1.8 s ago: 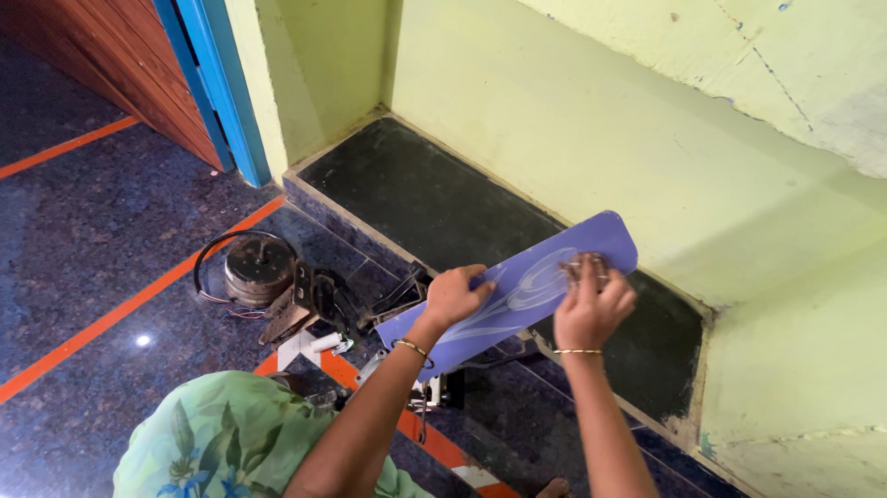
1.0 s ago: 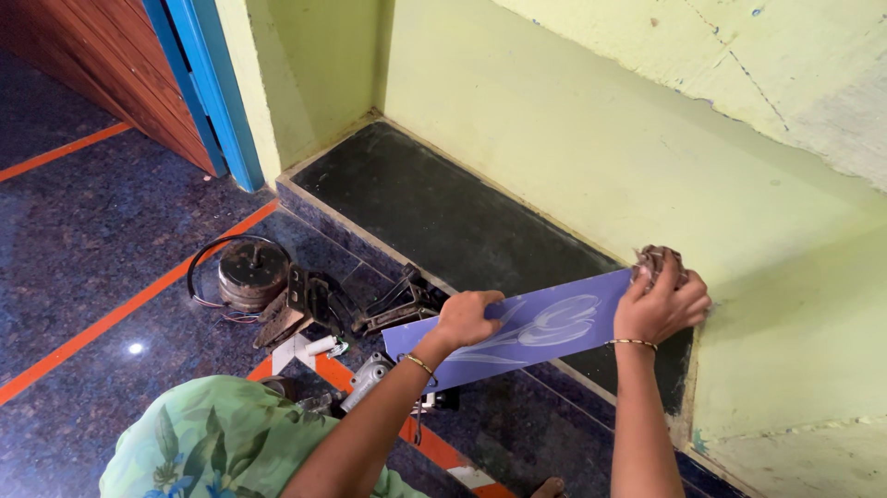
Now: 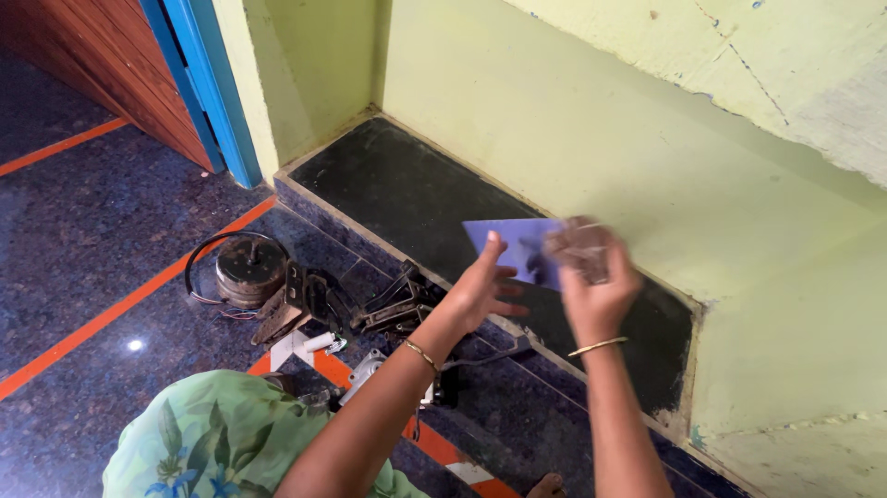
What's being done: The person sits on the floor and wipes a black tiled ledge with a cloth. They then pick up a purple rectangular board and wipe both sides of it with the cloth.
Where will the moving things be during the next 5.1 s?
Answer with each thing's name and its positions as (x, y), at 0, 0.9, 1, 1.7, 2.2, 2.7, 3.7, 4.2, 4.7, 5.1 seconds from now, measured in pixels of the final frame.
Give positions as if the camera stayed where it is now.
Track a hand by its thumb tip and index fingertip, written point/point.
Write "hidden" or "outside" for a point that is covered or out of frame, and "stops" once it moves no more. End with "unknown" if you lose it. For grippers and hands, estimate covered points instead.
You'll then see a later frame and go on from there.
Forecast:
purple board with tulip print: (527, 253) (548, 242) (555, 247) (515, 212) (482, 216) (478, 203) (555, 249) (573, 281) (591, 306) (530, 318)
brown checked cloth: (581, 248) (582, 237) (573, 242) (455, 282) (446, 316) (533, 260) (540, 267) (591, 246) (734, 261) (638, 251)
left hand: (492, 235)/(506, 243) (493, 280)/(511, 252) (499, 286)/(519, 258) (422, 231)/(480, 234) (452, 254)/(457, 227) (452, 248)/(450, 216) (495, 314)/(512, 266) (502, 341)/(528, 291) (496, 353)/(530, 311) (514, 315)/(517, 305)
right hand: (568, 246)/(586, 225) (574, 244)/(591, 221) (560, 252)/(574, 227) (454, 295)/(440, 276) (457, 332)/(431, 332) (534, 276)/(527, 256) (532, 277)/(531, 255) (584, 251)/(589, 234) (722, 263)/(763, 252) (625, 250)/(659, 236)

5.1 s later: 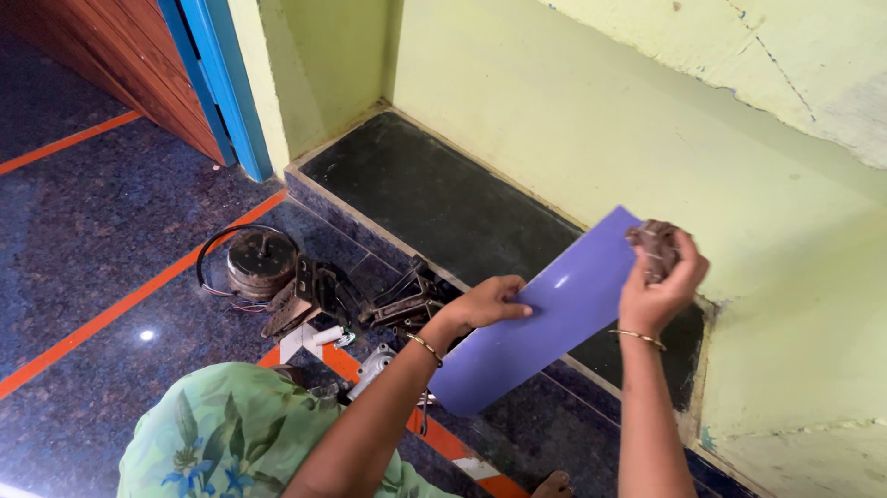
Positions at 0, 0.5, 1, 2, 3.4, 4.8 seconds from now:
purple board with tulip print: (543, 314) (533, 284) (524, 313) (520, 268) (525, 291) (517, 285)
brown checked cloth: (656, 248) (522, 266) (623, 239) (645, 244) (581, 252) (542, 268)
left hand: (528, 311)/(531, 301) (511, 272)/(525, 248) (529, 294)/(540, 272) (495, 255)/(503, 238) (514, 272)/(522, 251) (502, 267)/(509, 248)
right hand: (642, 247)/(678, 232) (519, 279)/(510, 261) (614, 241)/(623, 230) (639, 245)/(665, 233) (577, 254)/(581, 234) (535, 275)/(539, 253)

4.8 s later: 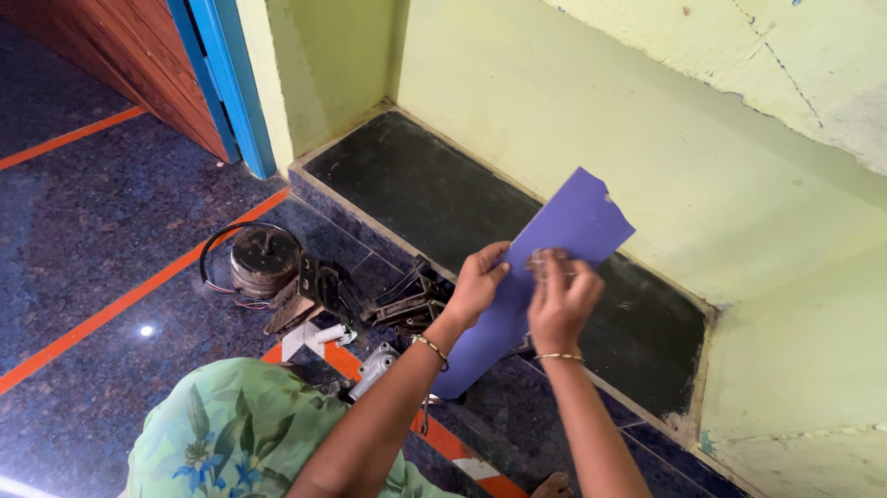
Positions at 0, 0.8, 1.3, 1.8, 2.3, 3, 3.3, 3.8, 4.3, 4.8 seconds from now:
purple board with tulip print: (524, 284) (529, 297) (530, 305) (531, 306) (531, 292) (448, 220) (414, 202) (458, 223) (528, 276) (531, 275)
brown checked cloth: (550, 267) (599, 253) (643, 245) (597, 247) (583, 253) (462, 330) (499, 322) (525, 279) (523, 283) (542, 271)
left hand: (510, 265)/(517, 247) (522, 279)/(530, 258) (526, 286)/(537, 265) (529, 289)/(540, 268) (527, 261)/(528, 253) (409, 203)/(425, 199) (371, 202)/(381, 191) (425, 209)/(440, 204) (505, 250)/(521, 250) (509, 247)/(526, 248)
right hand: (543, 274)/(547, 252) (591, 250)/(603, 233) (634, 247)/(650, 227) (592, 252)/(601, 227) (576, 257)/(583, 236) (455, 343)/(445, 327) (500, 331)/(488, 320) (518, 286)/(526, 271) (517, 291)/(514, 277) (537, 279)/(532, 262)

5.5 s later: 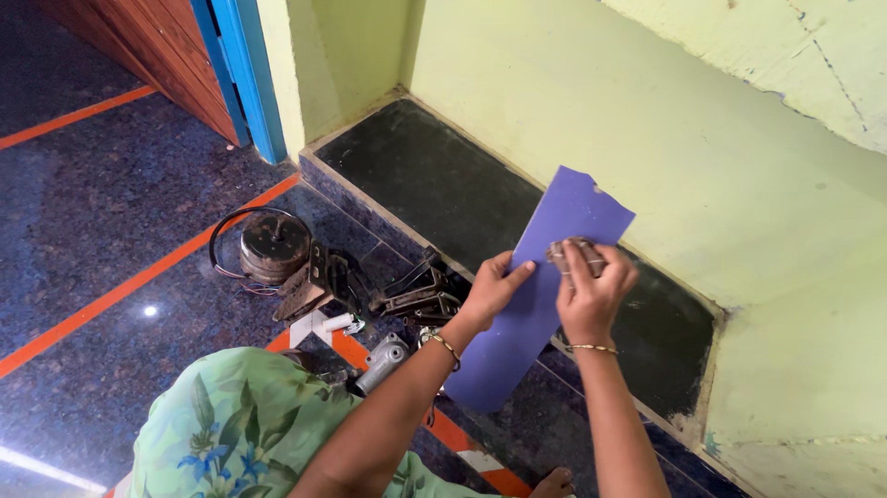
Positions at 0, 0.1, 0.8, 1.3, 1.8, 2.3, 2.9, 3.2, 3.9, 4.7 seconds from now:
purple board with tulip print: (534, 290) (538, 294) (537, 286) (547, 287) (546, 308) (544, 300) (542, 323) (545, 309) (504, 246) (470, 229)
brown checked cloth: (574, 257) (592, 254) (626, 244) (612, 245) (644, 247) (562, 270) (657, 251) (659, 257) (513, 282) (580, 278)
left hand: (530, 263)/(534, 265) (537, 272)/(539, 272) (534, 267)/(536, 266) (544, 273)/(536, 247) (554, 301)/(557, 262) (537, 290)/(542, 251) (558, 314)/(568, 278) (551, 303)/(555, 266) (484, 225)/(481, 208) (444, 204)/(440, 192)
right hand: (566, 264)/(566, 244) (583, 262)/(583, 239) (613, 252)/(626, 226) (601, 249)/(613, 223) (631, 246)/(641, 227) (551, 269)/(556, 252) (644, 245)/(666, 236) (644, 250)/(670, 243) (511, 296)/(513, 279) (588, 258)/(595, 248)

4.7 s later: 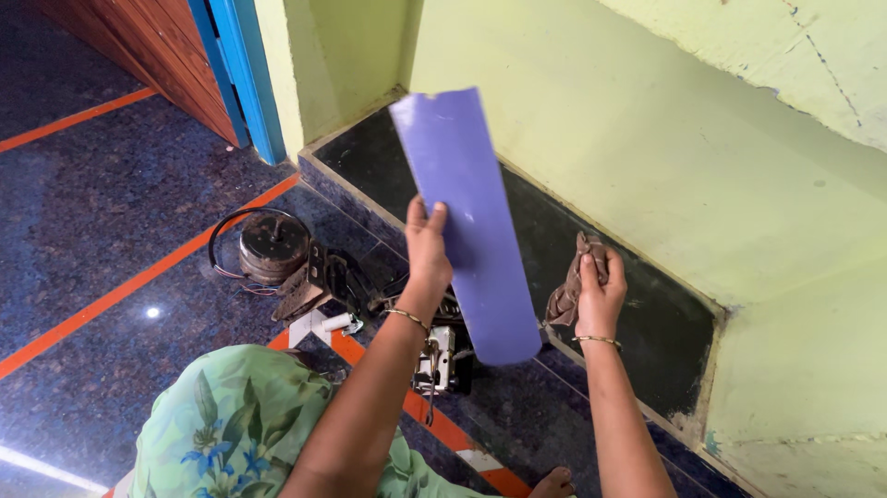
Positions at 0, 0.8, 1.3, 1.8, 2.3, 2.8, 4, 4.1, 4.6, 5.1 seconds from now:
purple board with tulip print: (468, 228) (471, 216) (539, 274) (570, 304) (565, 311) (549, 310) (453, 200) (461, 201) (554, 284) (584, 320)
brown checked cloth: (578, 277) (508, 284) (540, 263) (649, 241) (634, 240) (551, 247) (584, 300) (615, 287) (530, 253) (623, 238)
left hand: (443, 203)/(439, 192) (486, 212)/(458, 195) (515, 236)/(522, 221) (564, 294)/(579, 265) (562, 298)/(576, 261) (543, 292)/(559, 267) (365, 176)/(374, 164) (371, 180)/(378, 169) (502, 237)/(527, 247) (569, 299)/(578, 288)
right hand: (586, 256)/(592, 247) (499, 290)/(503, 268) (533, 267)/(537, 241) (641, 243)/(660, 218) (625, 247)/(637, 217) (557, 260)/(538, 235) (587, 308)/(575, 295) (617, 297)/(616, 280) (527, 260)/(541, 237) (609, 243)/(613, 217)

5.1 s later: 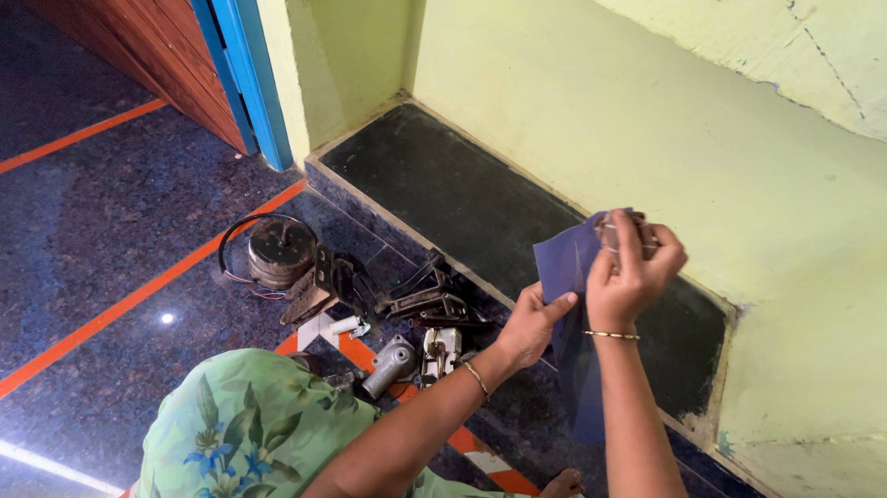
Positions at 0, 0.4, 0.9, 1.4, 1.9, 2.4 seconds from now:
purple board with tulip print: (589, 318) (572, 303) (570, 290) (477, 195) (466, 185) (508, 238)
brown checked cloth: (626, 235) (543, 246) (620, 246) (595, 289) (575, 294) (627, 281)
left hand: (574, 297)/(583, 286) (555, 283)/(564, 276) (557, 272)/(563, 259) (445, 185)/(435, 175) (413, 178)/(399, 166) (426, 215)/(363, 224)
right hand: (612, 241)/(615, 214) (538, 260)/(528, 237) (612, 235)/(634, 215) (586, 274)/(588, 259) (586, 268)/(591, 263) (628, 256)/(640, 244)

